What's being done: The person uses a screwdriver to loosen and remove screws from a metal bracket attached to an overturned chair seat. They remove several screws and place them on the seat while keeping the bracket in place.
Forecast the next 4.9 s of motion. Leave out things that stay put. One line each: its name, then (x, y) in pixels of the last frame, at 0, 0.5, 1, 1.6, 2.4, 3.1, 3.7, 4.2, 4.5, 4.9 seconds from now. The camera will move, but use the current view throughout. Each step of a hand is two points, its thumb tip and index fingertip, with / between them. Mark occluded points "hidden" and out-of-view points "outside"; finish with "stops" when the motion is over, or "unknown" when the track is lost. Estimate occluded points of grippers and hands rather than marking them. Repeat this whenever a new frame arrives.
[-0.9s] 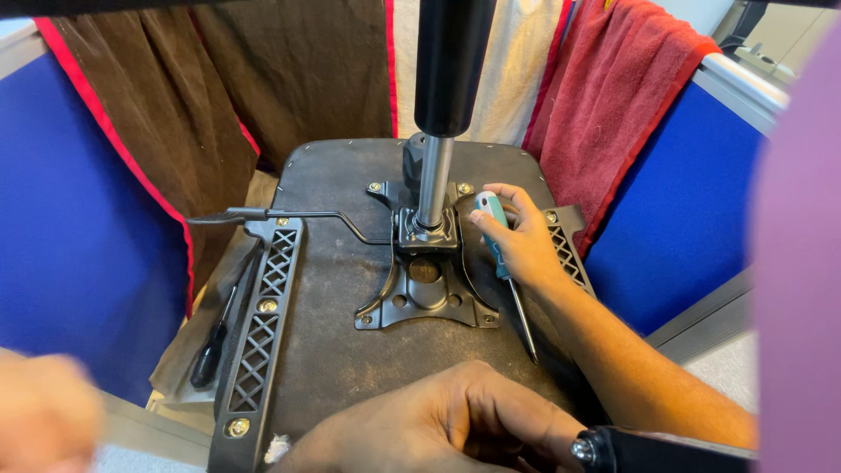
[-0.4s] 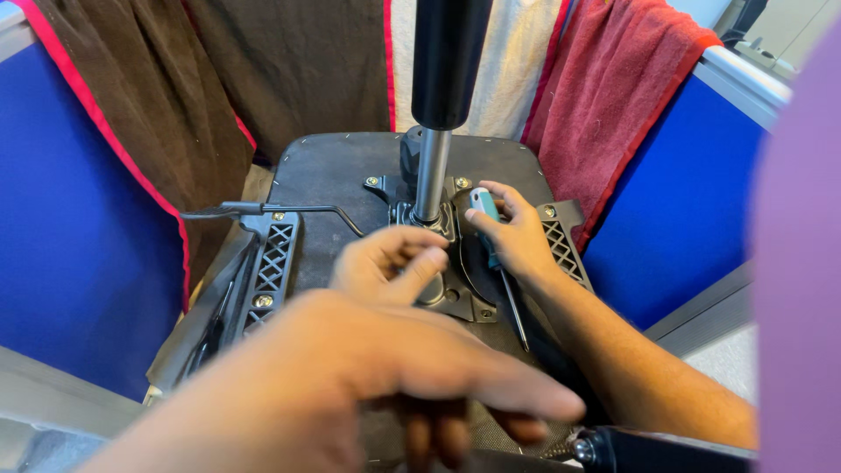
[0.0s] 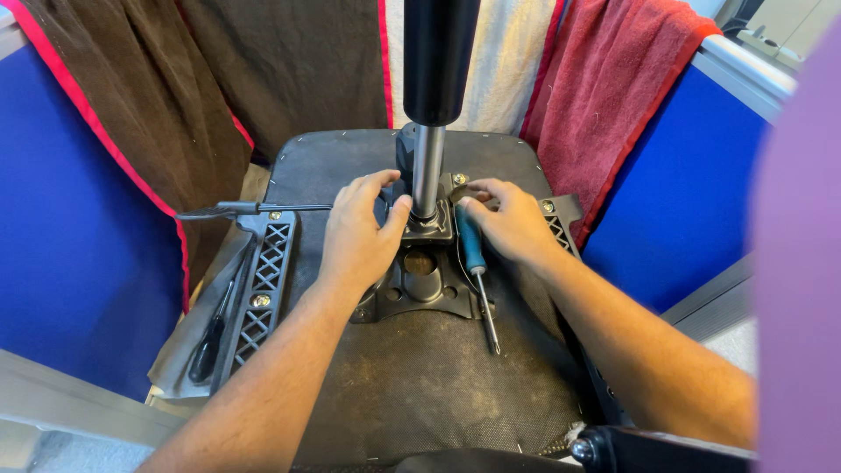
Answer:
left hand: (404, 203)/(393, 178) (415, 214)/(406, 191) stops
right hand: (465, 203)/(471, 183) (461, 177)/(461, 171) (463, 175)/(456, 169) (460, 174)/(461, 169) (462, 175)/(460, 170) (458, 175)/(470, 170) (461, 175)/(461, 169) (462, 172)/(459, 164) (460, 174)/(466, 170) (460, 174)/(468, 171)

